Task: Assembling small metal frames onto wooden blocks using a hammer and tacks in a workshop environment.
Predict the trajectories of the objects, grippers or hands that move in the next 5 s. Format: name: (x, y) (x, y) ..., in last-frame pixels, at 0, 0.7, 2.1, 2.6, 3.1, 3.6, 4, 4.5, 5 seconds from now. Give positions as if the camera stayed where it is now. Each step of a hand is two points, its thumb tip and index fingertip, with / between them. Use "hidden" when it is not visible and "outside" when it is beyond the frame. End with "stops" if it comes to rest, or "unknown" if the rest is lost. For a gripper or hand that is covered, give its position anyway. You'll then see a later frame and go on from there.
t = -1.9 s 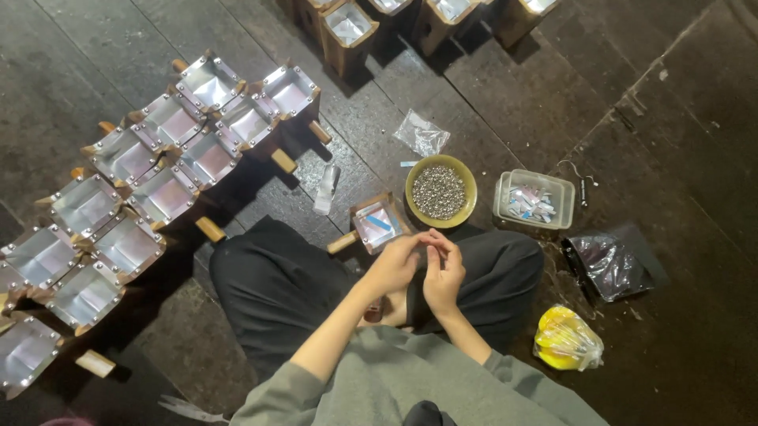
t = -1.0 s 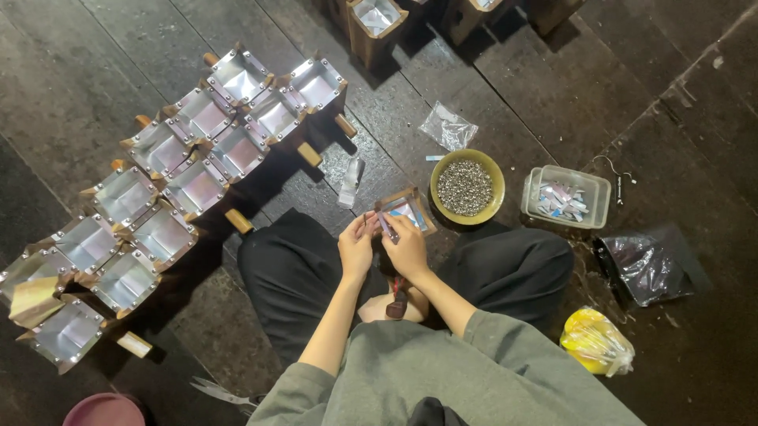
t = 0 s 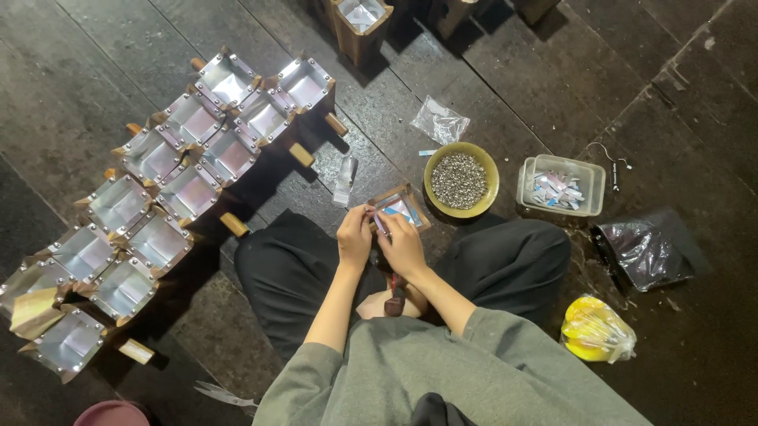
claw hammer with red and black handle: (396, 292) (399, 288) (425, 240) (417, 283) (425, 286) stops
left hand: (368, 211)/(374, 211) (371, 209)/(371, 208) (374, 211)/(377, 208) (382, 212)/(370, 194) (382, 208)/(378, 206) (394, 212)/(396, 212) (384, 210)/(374, 215) (379, 204)/(370, 214) (388, 206)/(374, 211)
right hand: (379, 233)/(377, 215) (378, 281)/(398, 279) (428, 262)/(428, 230) (414, 275)/(412, 280) (454, 206)/(456, 200) (459, 201)/(462, 202) (472, 191)/(475, 177) (464, 191)/(470, 193) (388, 196)/(387, 201)

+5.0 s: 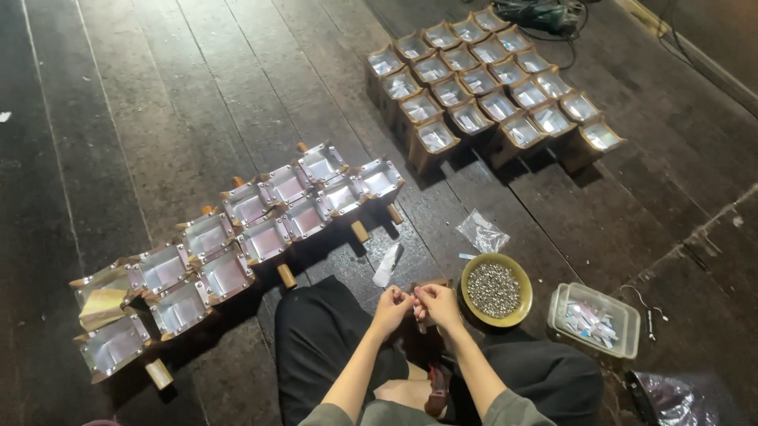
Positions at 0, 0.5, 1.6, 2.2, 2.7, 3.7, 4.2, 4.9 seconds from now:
claw hammer with red and black handle: (437, 386) (437, 386) (437, 386) (430, 389) (433, 343) (439, 333) (434, 380) (421, 383)
left hand: (415, 298)/(401, 299) (414, 296)/(398, 298) (408, 296)/(393, 298) (405, 297)/(394, 298) (411, 333)/(386, 289) (420, 332)/(391, 298) (415, 304)/(419, 296) (424, 310)/(421, 304)
right hand: (417, 289)/(415, 294) (416, 289)/(415, 296) (409, 290)/(418, 290) (417, 365)/(435, 370) (432, 377)/(428, 341) (435, 357)/(437, 331) (424, 374)/(423, 374) (455, 332)/(456, 315)

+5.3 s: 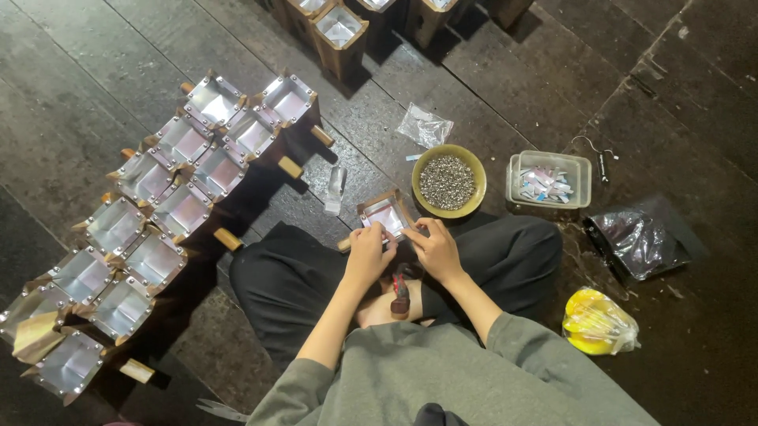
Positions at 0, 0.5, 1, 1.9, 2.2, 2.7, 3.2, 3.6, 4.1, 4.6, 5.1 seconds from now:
claw hammer with red and black handle: (400, 291) (400, 291) (400, 291) (400, 291) (400, 291) (400, 291) (400, 291) (400, 291) (400, 291) (400, 291) (422, 256)
small metal strip with blue backing: (396, 235) (398, 238) (400, 238) (400, 213) (397, 216) (397, 215) (397, 214) (397, 215) (398, 215) (400, 215) hidden
left hand: (394, 246)/(387, 236) (396, 247)/(388, 241) (398, 243)/(389, 242) (403, 225)/(385, 218) (369, 202)/(376, 205) (397, 197)/(398, 192) (397, 197)/(398, 192) (399, 195)/(401, 191) (401, 195)/(402, 193) stops
right hand: (411, 236)/(404, 232) (414, 235)/(407, 231) (413, 236)/(408, 230) (404, 216)/(408, 198) (401, 219)/(404, 198) (401, 216)/(404, 203) (401, 213)/(404, 202) (401, 214)/(403, 203) (400, 214)/(401, 203) (411, 227)/(418, 224) (418, 266)/(424, 266)

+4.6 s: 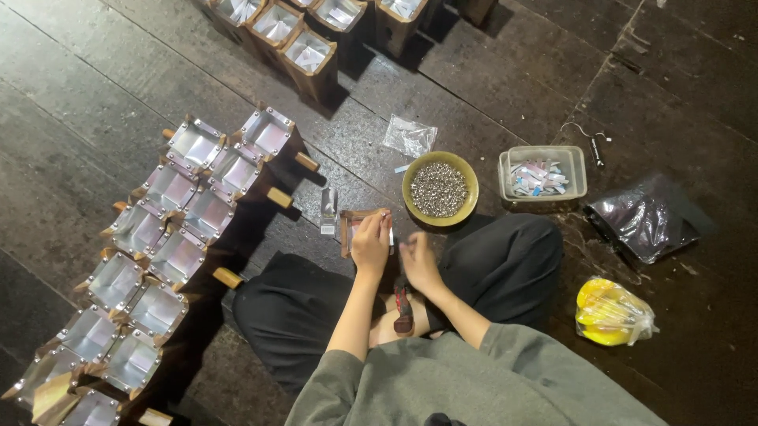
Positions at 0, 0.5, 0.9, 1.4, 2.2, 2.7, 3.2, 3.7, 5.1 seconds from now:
claw hammer with red and black handle: (403, 305) (419, 271) (454, 219) (444, 226) (414, 305) stops
left hand: (389, 217)/(388, 214) (391, 219)/(390, 216) (393, 219)/(395, 218) (391, 220)/(392, 217) (391, 230)/(372, 205) (391, 230)/(372, 215) (389, 225)/(368, 213) stops
right hand: (402, 245)/(410, 240) (416, 282)/(422, 281) (446, 242)/(454, 207) (436, 245)/(444, 215) (403, 300)/(408, 310) (390, 211)/(390, 214) (454, 165)/(450, 170) (436, 192)/(438, 191) (436, 200)/(436, 199)

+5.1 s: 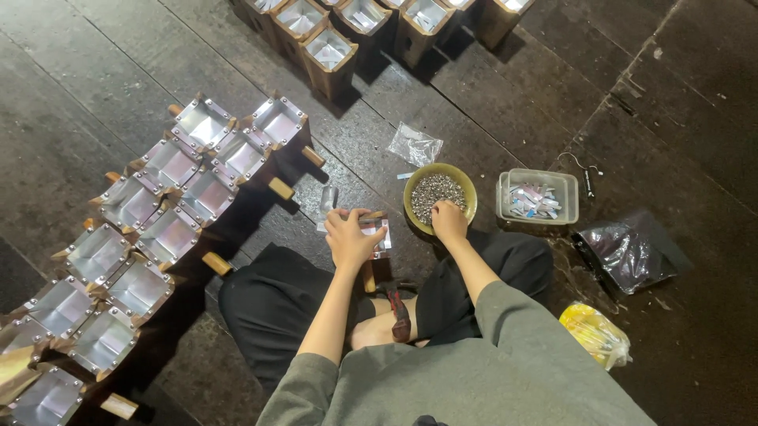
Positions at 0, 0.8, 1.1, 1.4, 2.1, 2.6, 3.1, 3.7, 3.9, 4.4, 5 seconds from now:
claw hammer with red and black handle: (399, 311) (399, 311) (399, 311) (399, 311) (399, 311) (410, 273) (410, 239) (419, 241) (431, 227) (429, 259) (410, 292)
left hand: (386, 231)/(366, 216) (385, 231)/(366, 216) (385, 230)/(366, 216) (385, 228)/(364, 216) (384, 228)/(365, 215) (385, 229)/(364, 215) (387, 228)/(366, 214) (387, 235)/(368, 214) (388, 238)/(368, 215) (387, 238)/(366, 213) (352, 219)/(353, 211)
right hand: (433, 212)/(433, 211) (448, 204)/(452, 206) (402, 223)/(404, 218) (384, 213)/(385, 218) (408, 235)/(413, 248) (411, 285)/(412, 272) (415, 260)/(412, 235) (421, 261)/(422, 232) (430, 245)/(436, 220) (430, 276)/(433, 252) (404, 283)/(407, 287)

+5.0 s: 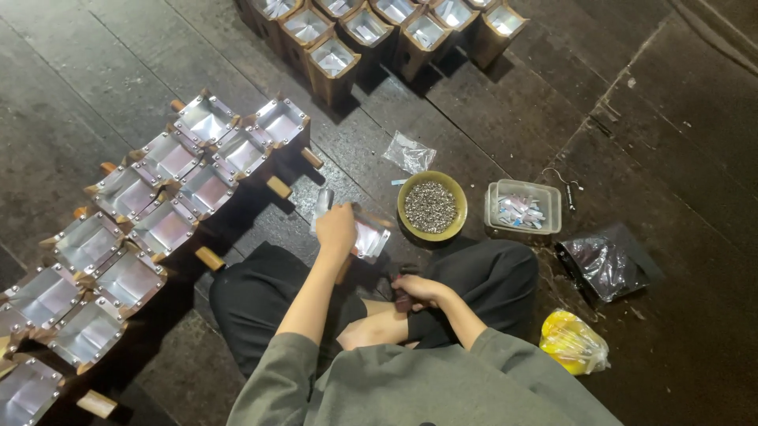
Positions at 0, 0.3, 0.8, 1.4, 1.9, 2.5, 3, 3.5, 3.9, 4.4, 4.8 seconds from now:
claw hammer with red and black handle: (400, 293) (384, 302) (385, 302) (385, 302) (385, 302) (385, 302) (385, 302) (385, 302) (383, 305) (394, 300) (382, 311)
left hand: (344, 221)/(346, 213) (380, 223)/(387, 221) (388, 242)/(396, 241) (344, 239)/(344, 223) (347, 239)/(327, 224) (342, 238)/(325, 228) (374, 259)/(362, 246) (379, 267)/(379, 265) (336, 230)/(336, 224) (341, 233)/(341, 230) (340, 234)/(346, 231)
right hand: (393, 286)/(396, 291) (388, 278)/(398, 286) (387, 278)/(393, 265) (393, 266)/(397, 249) (393, 266)/(396, 244) (405, 267)/(404, 252) (407, 250)/(404, 248) (387, 265)/(395, 257) (376, 298)/(394, 284) (391, 302)/(398, 283) (386, 324)/(371, 304)

